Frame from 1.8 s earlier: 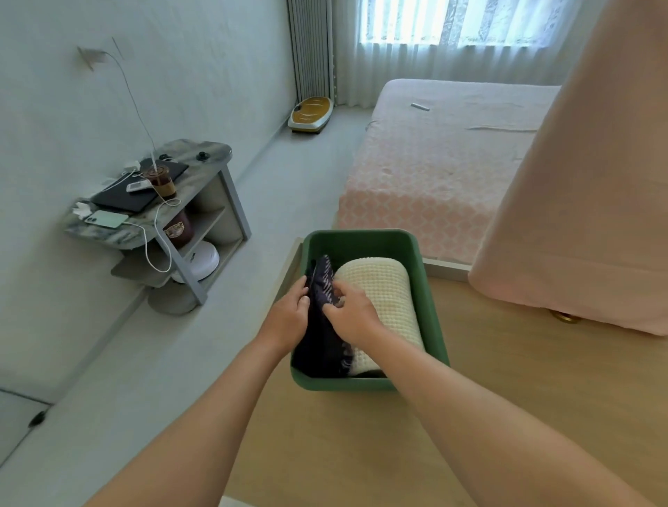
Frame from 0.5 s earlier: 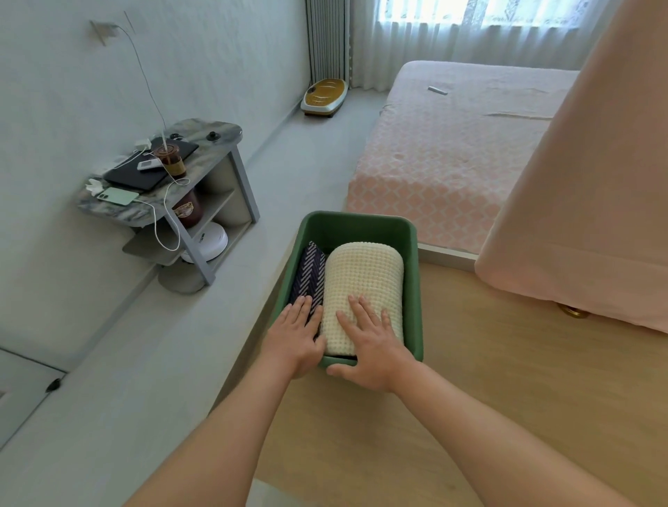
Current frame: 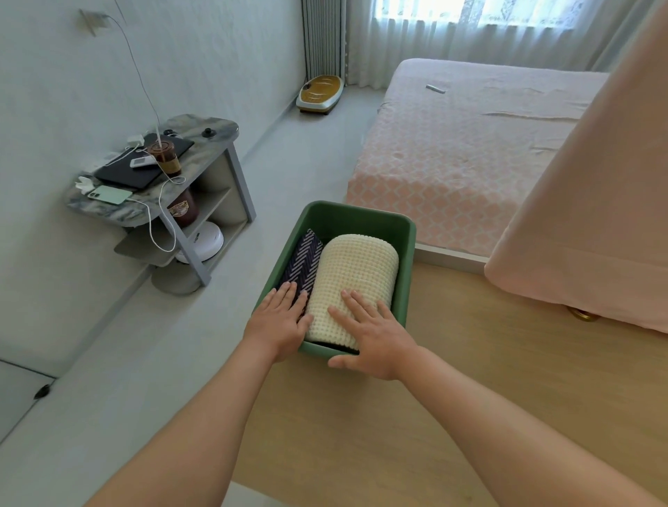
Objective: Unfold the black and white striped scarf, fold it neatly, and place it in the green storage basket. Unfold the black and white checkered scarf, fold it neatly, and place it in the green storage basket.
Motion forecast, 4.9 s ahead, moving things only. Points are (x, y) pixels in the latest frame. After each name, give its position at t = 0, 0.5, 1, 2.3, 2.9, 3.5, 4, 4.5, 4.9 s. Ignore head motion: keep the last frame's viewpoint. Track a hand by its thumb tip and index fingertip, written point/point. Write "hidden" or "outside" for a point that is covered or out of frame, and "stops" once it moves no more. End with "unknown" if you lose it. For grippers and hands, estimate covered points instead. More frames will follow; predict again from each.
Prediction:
left hand: (308, 311)/(303, 286) (392, 281)/(388, 263) outside outside outside outside outside (610, 432)/(611, 442) outside
right hand: (328, 358)/(331, 302) (401, 305)/(402, 278) outside outside outside outside outside outside outside

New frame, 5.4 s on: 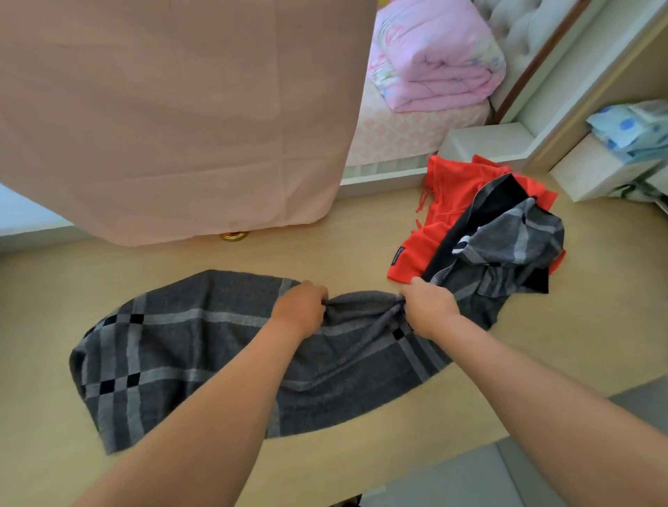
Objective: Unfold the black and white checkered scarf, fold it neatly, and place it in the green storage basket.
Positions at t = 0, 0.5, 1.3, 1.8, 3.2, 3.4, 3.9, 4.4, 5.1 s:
black and gray checkered scarf: (350, 345) (296, 315) (305, 365) (299, 342) (312, 358) (292, 365) (280, 358) (277, 326) (283, 333)
red scarf: (457, 199) (457, 199) (457, 199) (459, 243) (536, 228) stops
left hand: (320, 301)/(323, 300) (259, 294)/(263, 262) (358, 283)/(369, 274) (422, 279)/(420, 272) (368, 283)/(371, 279) (344, 321)/(334, 303) (268, 285)/(281, 279) (329, 338)/(316, 326) (284, 346)/(273, 348)
right hand: (409, 301)/(405, 295) (321, 302)/(312, 268) (412, 287)/(393, 280) (456, 287)/(447, 237) (402, 298)/(385, 276) (389, 321)/(361, 292) (421, 268)/(409, 266) (366, 338)/(355, 324) (386, 339)/(366, 320)

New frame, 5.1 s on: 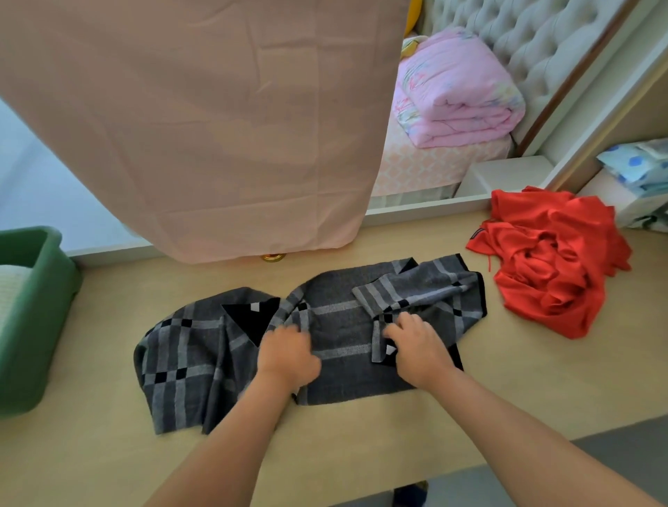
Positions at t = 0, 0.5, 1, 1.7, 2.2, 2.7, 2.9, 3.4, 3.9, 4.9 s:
black and gray checkered scarf: (313, 340) (315, 342) (326, 340) (346, 337) (345, 314) (342, 324) (350, 344) (357, 353) (357, 335) (361, 330)
left hand: (313, 351)/(304, 352) (314, 372)/(333, 371) (375, 306)/(382, 303) (393, 283)/(389, 281) (423, 306)/(411, 295) (398, 341)/(406, 344) (430, 358)/(421, 364) (408, 312)/(410, 304) (419, 312)/(415, 293) (431, 320)/(413, 304)
right hand: (403, 350)/(386, 333) (426, 348)/(409, 340) (459, 302)/(447, 290) (481, 257)/(479, 255) (465, 291)/(442, 271) (508, 306)/(499, 305) (525, 330)/(524, 332) (488, 309)/(475, 310) (471, 286)/(453, 268) (453, 320)/(445, 297)

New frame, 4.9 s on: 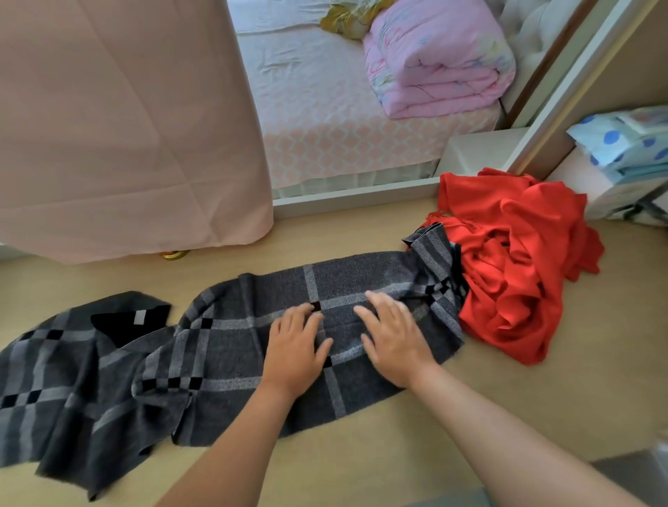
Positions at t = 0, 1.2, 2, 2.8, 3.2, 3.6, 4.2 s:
black and gray checkered scarf: (245, 350) (219, 363) (164, 392) (146, 368) (142, 380) (143, 386) (72, 408)
left hand: (332, 339)/(320, 316) (101, 409)/(98, 368) (32, 367)/(50, 334) outside (8, 479)/(27, 371) outside outside
right hand: (363, 337)/(359, 308) (124, 409)/(125, 381) (90, 383)/(98, 338) (87, 362)/(94, 326) (83, 411)/(110, 350) (48, 456)/(46, 413) outside

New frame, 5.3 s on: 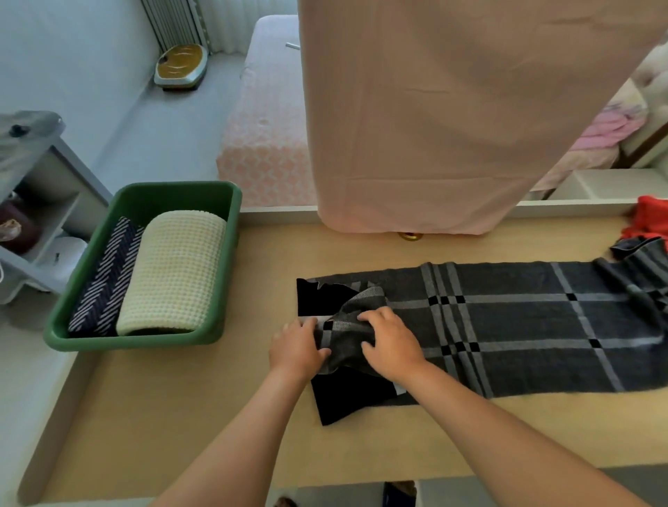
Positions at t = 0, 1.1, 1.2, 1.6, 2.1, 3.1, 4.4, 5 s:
black and gray checkered scarf: (470, 329) (509, 331) (512, 333) (494, 342) (455, 343) (443, 342) (463, 334) (457, 339)
left hand: (328, 345)/(315, 320) (361, 394)/(368, 374) (345, 382)/(363, 373) (285, 382)/(299, 387) (282, 315)/(299, 292) (299, 291)/(294, 287) (315, 341)/(310, 316) (260, 408)/(287, 374)
right hand: (363, 339)/(360, 312) (435, 379)/(417, 361) (430, 365)/(423, 363) (404, 374)/(389, 365) (372, 335)/(382, 311) (413, 277)/(407, 282) (409, 354)/(405, 322) (398, 393)/(397, 391)

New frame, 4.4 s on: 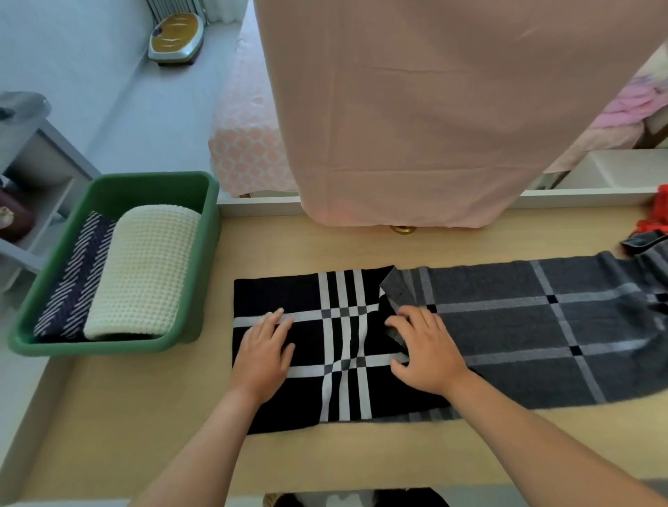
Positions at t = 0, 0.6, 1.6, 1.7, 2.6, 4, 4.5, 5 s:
black and gray checkered scarf: (449, 340) (441, 346) (459, 349) (462, 342) (465, 341) (456, 336) (475, 336) (504, 333)
left hand: (293, 343)/(290, 316) (234, 412)/(263, 377) (382, 373)/(386, 341) (388, 375)/(390, 344) (387, 346)/(392, 311) (430, 312)/(426, 280) (557, 327)/(561, 299) (651, 338)/(653, 304)
right hand: (391, 358)/(388, 324) (378, 399)/(377, 396) (444, 363)/(448, 357) (443, 379)/(446, 354) (413, 356)/(414, 331) (499, 328)/(509, 300) (604, 334)/(595, 315) outside/(658, 333)

